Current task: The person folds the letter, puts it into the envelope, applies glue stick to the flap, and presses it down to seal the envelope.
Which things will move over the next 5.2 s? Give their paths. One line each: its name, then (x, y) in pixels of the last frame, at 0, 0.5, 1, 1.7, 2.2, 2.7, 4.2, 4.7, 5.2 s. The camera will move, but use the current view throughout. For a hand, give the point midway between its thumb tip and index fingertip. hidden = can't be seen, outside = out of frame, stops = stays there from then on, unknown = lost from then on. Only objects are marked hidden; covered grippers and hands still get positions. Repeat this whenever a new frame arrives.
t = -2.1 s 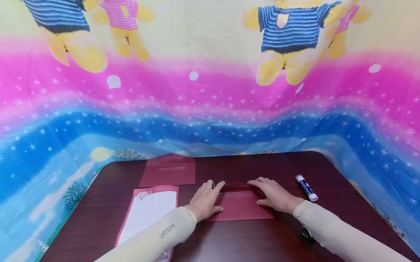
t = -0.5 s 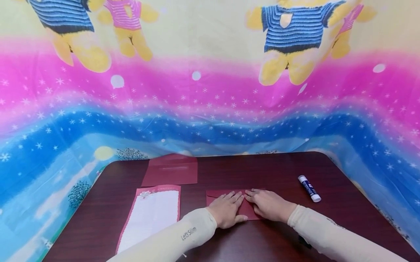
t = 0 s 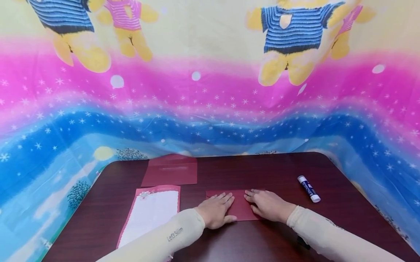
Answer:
left hand: (238, 209) (222, 210) stops
right hand: (250, 203) (249, 203) (243, 202) (227, 210) (248, 209) (258, 206) (257, 216) (256, 227) (255, 226)

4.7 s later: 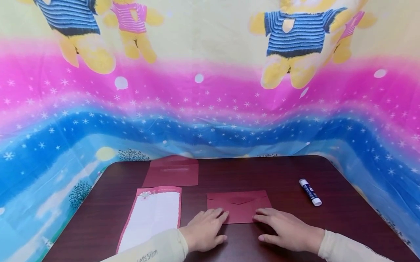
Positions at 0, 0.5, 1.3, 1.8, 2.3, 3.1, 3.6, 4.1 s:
dark red envelope: (240, 207) (239, 205) (236, 188) (234, 178) stops
left hand: (230, 227) (228, 227) (224, 206) (224, 196) (225, 191) (223, 193) (213, 194) (189, 192)
right hand: (257, 229) (256, 228) (250, 208) (248, 198) (247, 193) (246, 194) (242, 202) (238, 210)

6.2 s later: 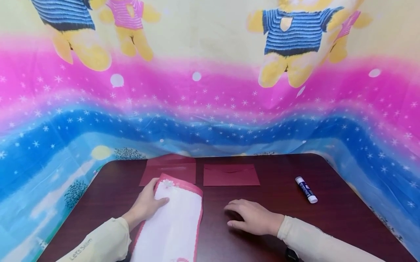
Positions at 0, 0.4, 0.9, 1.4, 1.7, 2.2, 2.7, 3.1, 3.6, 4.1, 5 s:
pink-bordered white letter: (172, 222) (195, 214) (214, 200) (223, 197) (229, 212) (232, 225) (227, 233) (218, 216) (226, 206) (232, 213) (233, 232)
left hand: (165, 189) (179, 176) (200, 190) (204, 195) (204, 201) (205, 215) (219, 219) (209, 203) (210, 199) (214, 205) (222, 222)
right hand: (227, 218) (223, 207) (233, 201) (241, 192) (244, 193) (242, 196) (228, 202) (237, 194) (234, 204) (240, 202) (233, 201)

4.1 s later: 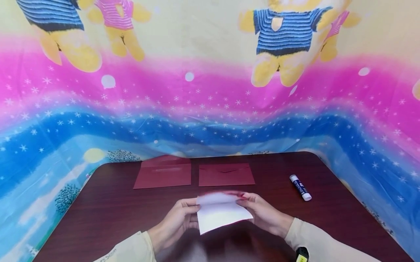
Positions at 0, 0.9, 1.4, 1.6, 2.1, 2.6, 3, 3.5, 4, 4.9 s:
dark red envelope: (163, 175) (163, 175) (163, 175) (163, 175) (163, 175) (163, 175) (165, 173) (163, 174) (158, 181) (189, 192)
pink-bordered white letter: (222, 212) (224, 230) (214, 210) (216, 211) (221, 210) (221, 210) (221, 210) (222, 209) (223, 206) (214, 190)
left hand: (209, 206) (217, 223) (211, 210) (209, 211) (160, 184) (145, 186) (143, 187) (139, 182) (141, 171) (177, 173)
right hand: (234, 202) (228, 201) (225, 207) (224, 209) (229, 208) (228, 207) (229, 206) (230, 206) (230, 201) (219, 186)

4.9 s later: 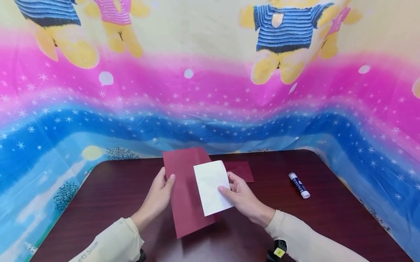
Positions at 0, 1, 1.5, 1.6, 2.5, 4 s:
left hand: (176, 171) (181, 177) (177, 177) (174, 177) (178, 178) (185, 181)
right hand: (219, 185) (224, 183) (222, 184) (222, 184) (208, 189) (207, 184)

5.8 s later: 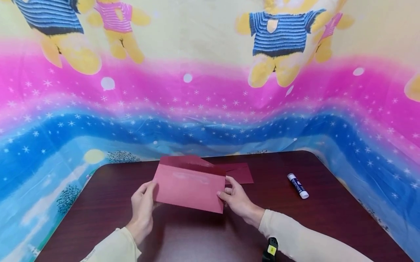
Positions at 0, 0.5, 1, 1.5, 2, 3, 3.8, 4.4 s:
dark red envelope: (190, 188) (193, 196) (195, 212) (199, 225) stops
left hand: (161, 181) (164, 195) (165, 213) (168, 226) (170, 226) (197, 214) (216, 227) (220, 234)
right hand: (220, 184) (223, 186) (225, 200) (228, 209) (228, 209) (266, 187) (293, 181) (299, 191)

